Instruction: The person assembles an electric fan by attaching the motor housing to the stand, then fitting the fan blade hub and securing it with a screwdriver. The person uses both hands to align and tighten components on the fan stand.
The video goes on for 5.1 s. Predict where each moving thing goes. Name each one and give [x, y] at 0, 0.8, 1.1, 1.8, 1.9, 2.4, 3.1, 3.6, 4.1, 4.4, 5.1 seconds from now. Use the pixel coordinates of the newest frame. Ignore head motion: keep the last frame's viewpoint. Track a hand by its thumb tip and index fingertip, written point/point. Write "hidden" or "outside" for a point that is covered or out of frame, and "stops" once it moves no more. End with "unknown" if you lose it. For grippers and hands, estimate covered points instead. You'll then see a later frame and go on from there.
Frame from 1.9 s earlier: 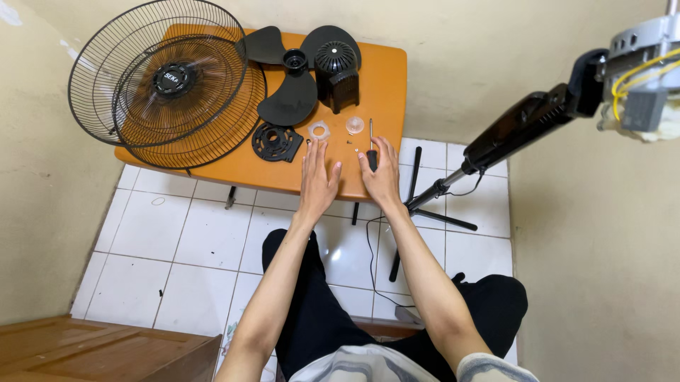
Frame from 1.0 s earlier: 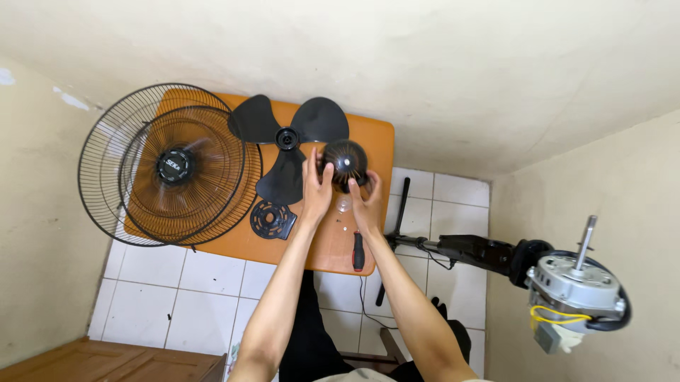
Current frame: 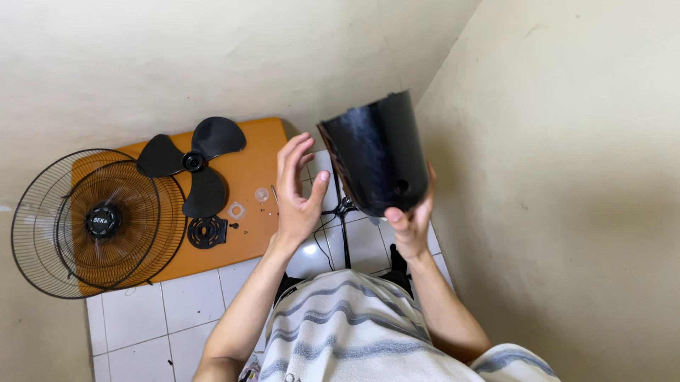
black motor housing cover: [377, 154] [439, 234] [404, 217] [398, 202] [395, 195] [384, 179] [384, 134] [371, 123] [377, 122] [377, 121] [379, 112]
fan stand with motor: [344, 208] [368, 198] [364, 205] [358, 201] [356, 201] [351, 200] [354, 179] [345, 171] [349, 170] [348, 171] [356, 176]
left hand: [329, 169]/[311, 136] [375, 196]/[370, 166] [374, 180]/[381, 165] [369, 157]/[374, 149] [369, 158]/[375, 153] [359, 130]/[356, 105] [348, 128]/[336, 123] [335, 114]/[321, 136] [333, 90]/[326, 86] [370, 100]/[367, 89] [362, 109]/[349, 105]
right hand: [390, 212]/[417, 156] [456, 271]/[470, 226] [411, 256]/[432, 216] [403, 238]/[428, 202] [399, 233]/[427, 197] [383, 217]/[413, 187] [418, 150]/[420, 142] [406, 125]/[402, 124] [383, 128]/[400, 136] [382, 129]/[401, 132] [397, 105]/[378, 106]

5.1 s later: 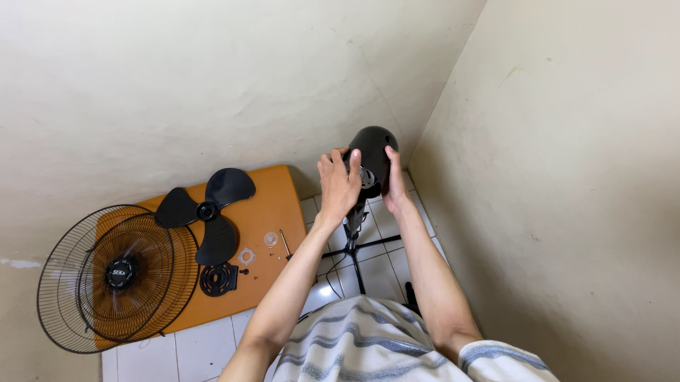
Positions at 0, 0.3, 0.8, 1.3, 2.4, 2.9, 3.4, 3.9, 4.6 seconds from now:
black motor housing cover: [373, 155] [369, 151] [375, 157] [348, 155] [362, 144] [363, 143] [363, 142] [362, 147] [359, 152]
fan stand with motor: [356, 214] [352, 206] [352, 201] [354, 209] [362, 200] [362, 200] [360, 201] [360, 202] [358, 207]
left hand: [355, 154]/[344, 151] [366, 154]/[341, 136] [371, 179]/[354, 139] [360, 172]/[335, 130] [348, 178]/[338, 135] [354, 172]/[333, 135] [352, 172]/[333, 135] [348, 178]/[332, 141] [350, 182]/[328, 147]
right hand: [389, 147]/[373, 148] [385, 152]/[390, 151] [339, 209]/[365, 183] [351, 216]/[350, 193] [377, 164]/[390, 141] [370, 185]/[389, 140] [364, 191]/[389, 143] [362, 202]/[390, 150] [368, 197]/[389, 153]

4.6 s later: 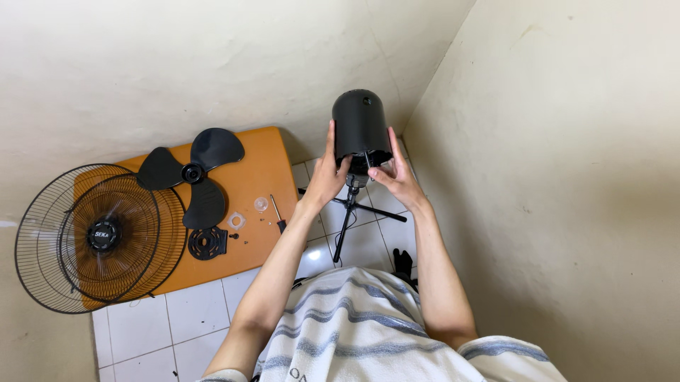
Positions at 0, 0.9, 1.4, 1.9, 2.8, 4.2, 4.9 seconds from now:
black motor housing cover: [360, 125] [355, 108] [354, 106] [350, 107] [350, 107] [350, 107] [338, 125]
fan stand with motor: [356, 183] [358, 171] [357, 168] [351, 173] stops
small black knob: [234, 236] [234, 236] [234, 236] [234, 236] hidden [252, 166] [362, 112]
left hand: [349, 157]/[327, 119] [337, 140]/[325, 100] [341, 149]/[325, 104] [344, 142]/[322, 106] [226, 220]/[207, 210] [251, 170]/[260, 162] [335, 125]/[317, 126]
right hand: [368, 173]/[391, 127] [389, 118]/[385, 108] [389, 119]/[383, 109] [383, 119]/[391, 100] [245, 210]/[243, 196] [258, 176]/[254, 158] [358, 119]/[364, 101]

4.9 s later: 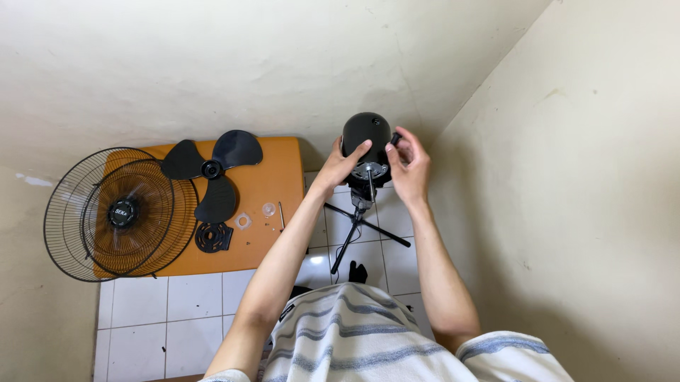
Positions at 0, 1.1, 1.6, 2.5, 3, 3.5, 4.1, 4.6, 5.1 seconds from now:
black motor housing cover: [368, 142] [374, 145] [374, 150] [375, 150] [374, 147] [373, 144] [375, 140] [377, 135] [376, 129]
small black knob: [395, 138] [399, 107] [396, 116] [389, 126] [385, 121] [385, 114] [385, 105] stops
left hand: [366, 144]/[346, 139] [376, 148]/[347, 140] [374, 149]/[348, 144] [376, 152]/[347, 146] [375, 146]/[344, 136] [375, 142]/[342, 132] [365, 174]/[348, 139] [364, 164]/[349, 137] [346, 151]/[342, 134]
right hand: [390, 143]/[398, 126] [391, 115]/[395, 108] [388, 122]/[390, 117] [391, 134]/[390, 120] [385, 118]/[385, 115] [383, 116]/[377, 118] [396, 129]/[396, 126] [396, 127]/[399, 121] [400, 137]/[407, 120]

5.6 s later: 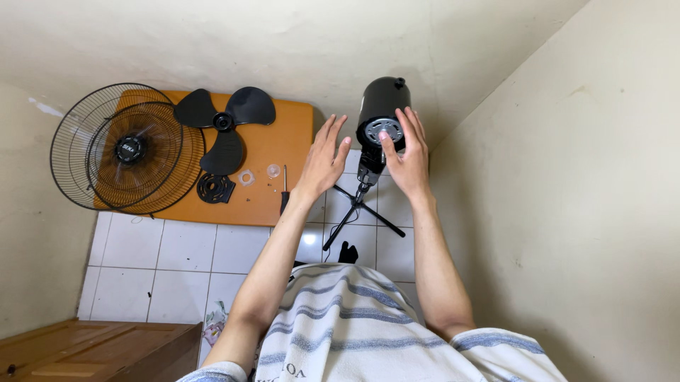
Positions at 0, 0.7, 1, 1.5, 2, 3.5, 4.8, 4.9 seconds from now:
round black slotted plate: [216, 188] [216, 188] [216, 188] [216, 188] [216, 188] [213, 191] [212, 105] [223, 103]
left hand: [349, 140]/[343, 116] [262, 148]/[255, 123] [227, 149]/[218, 126] [186, 162]/[176, 145] [188, 187]/[178, 177] [201, 195]/[188, 192] [174, 98]/[182, 85] [186, 95]/[193, 82]
right hand: [383, 133]/[399, 110] [280, 146]/[287, 120] [244, 149]/[246, 122] [203, 163]/[201, 139] [208, 181]/[208, 160] [220, 192]/[223, 177] [239, 110]/[249, 94] [248, 108]/[257, 92]

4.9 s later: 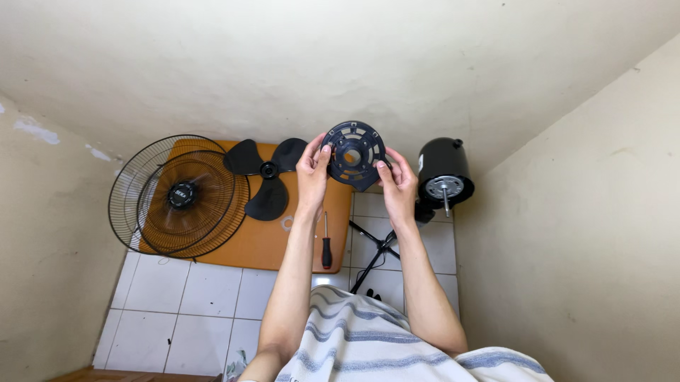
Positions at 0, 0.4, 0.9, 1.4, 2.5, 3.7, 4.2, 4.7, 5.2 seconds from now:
round black slotted plate: [353, 155] [400, 169] [438, 186] [458, 177] [459, 184] [434, 214] [402, 224] [403, 220] [410, 219]
left hand: [326, 147]/[326, 135] [378, 151]/[378, 139] [427, 164]/[426, 150] [446, 169]/[448, 153] [422, 170]/[440, 147] [408, 210]/[412, 195] [387, 201]/[396, 190] [380, 208]/[383, 189] [398, 231]/[402, 209]
right hand: [380, 162]/[383, 148] [432, 177]/[437, 165] [460, 187]/[466, 177] [477, 192]/[481, 180] [492, 199]/[501, 187] [476, 227]/[461, 221] [438, 233]/[399, 219] [433, 240]/[400, 221] [396, 246]/[412, 234]

